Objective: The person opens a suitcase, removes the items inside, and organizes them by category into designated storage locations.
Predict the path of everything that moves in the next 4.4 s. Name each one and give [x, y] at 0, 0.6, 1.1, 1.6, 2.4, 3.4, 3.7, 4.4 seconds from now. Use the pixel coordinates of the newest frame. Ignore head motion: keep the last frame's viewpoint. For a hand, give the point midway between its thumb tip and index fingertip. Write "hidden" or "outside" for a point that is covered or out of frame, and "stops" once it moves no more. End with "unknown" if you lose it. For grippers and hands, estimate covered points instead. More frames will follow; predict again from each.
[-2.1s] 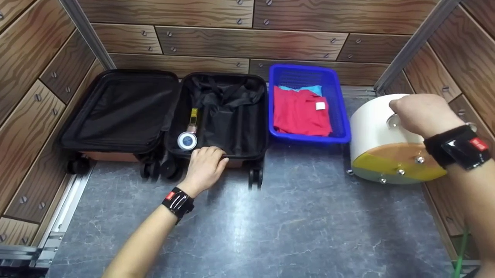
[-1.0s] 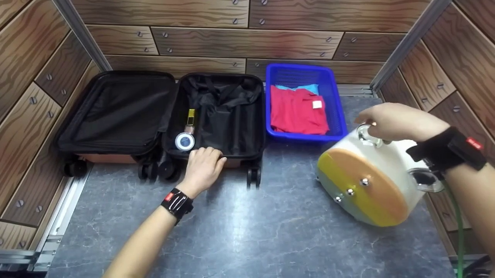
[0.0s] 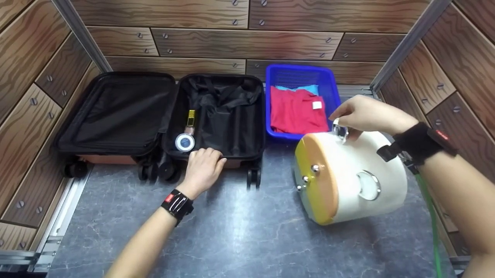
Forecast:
cream round organizer with three colored drawers: [350, 176] [338, 172] [339, 172] [339, 172] [339, 172] stops
left hand: [231, 161] [231, 162] [231, 162] [231, 162] [273, 159] [309, 161] [294, 160] [271, 160]
right hand: [339, 126] [333, 121] [332, 121] [346, 128] [350, 158] stops

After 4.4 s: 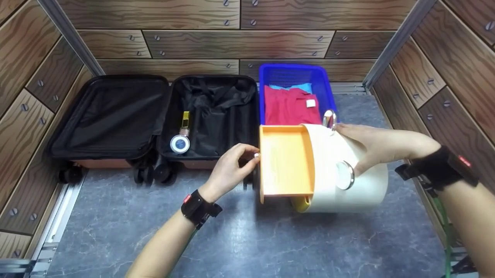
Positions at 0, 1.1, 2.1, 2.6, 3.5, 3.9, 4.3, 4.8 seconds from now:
small round white jar with blue label: [180, 144] hidden [239, 114] [290, 153] [291, 163] [294, 160] stops
left hand: [266, 159] [194, 140] [247, 117] [297, 154] [301, 155] [274, 135] [261, 162] [275, 158]

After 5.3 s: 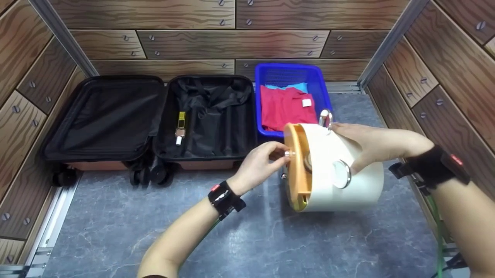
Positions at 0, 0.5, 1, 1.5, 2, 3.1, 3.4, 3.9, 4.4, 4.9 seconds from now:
left hand: [295, 157] [305, 159] [297, 169] [290, 169] [266, 168] [208, 136] [195, 139] [195, 144] [192, 142] [218, 126]

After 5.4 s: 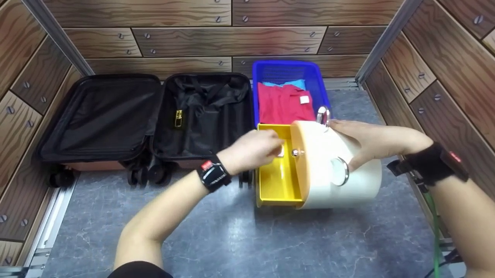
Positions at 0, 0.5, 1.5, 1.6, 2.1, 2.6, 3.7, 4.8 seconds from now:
small beige cosmetic bottle with white cap: [280, 153] [281, 158] [283, 173] [283, 173] [283, 173] [283, 173] hidden hidden
left hand: [284, 156] [287, 175] [260, 159] [261, 162] [269, 168] [289, 167] [296, 171] [271, 177]

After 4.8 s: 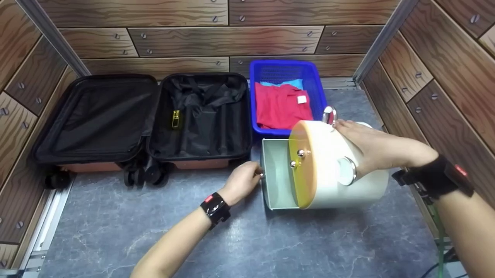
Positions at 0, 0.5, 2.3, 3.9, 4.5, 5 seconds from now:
gold and black lipstick: [176, 119] [176, 119] [176, 119] hidden [177, 152] [201, 121]
left hand: [269, 177] [267, 179] [190, 140] [204, 102] [203, 99] [215, 122]

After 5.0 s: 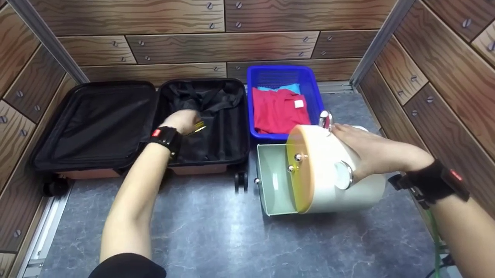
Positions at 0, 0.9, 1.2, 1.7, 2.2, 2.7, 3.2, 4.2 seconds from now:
gold and black lipstick: [199, 127] [283, 180] [282, 184] [279, 184] [279, 184] [279, 184] hidden hidden
left hand: [213, 127] [283, 183] [281, 184] [285, 182] [260, 187] [268, 183] [285, 181] [292, 179]

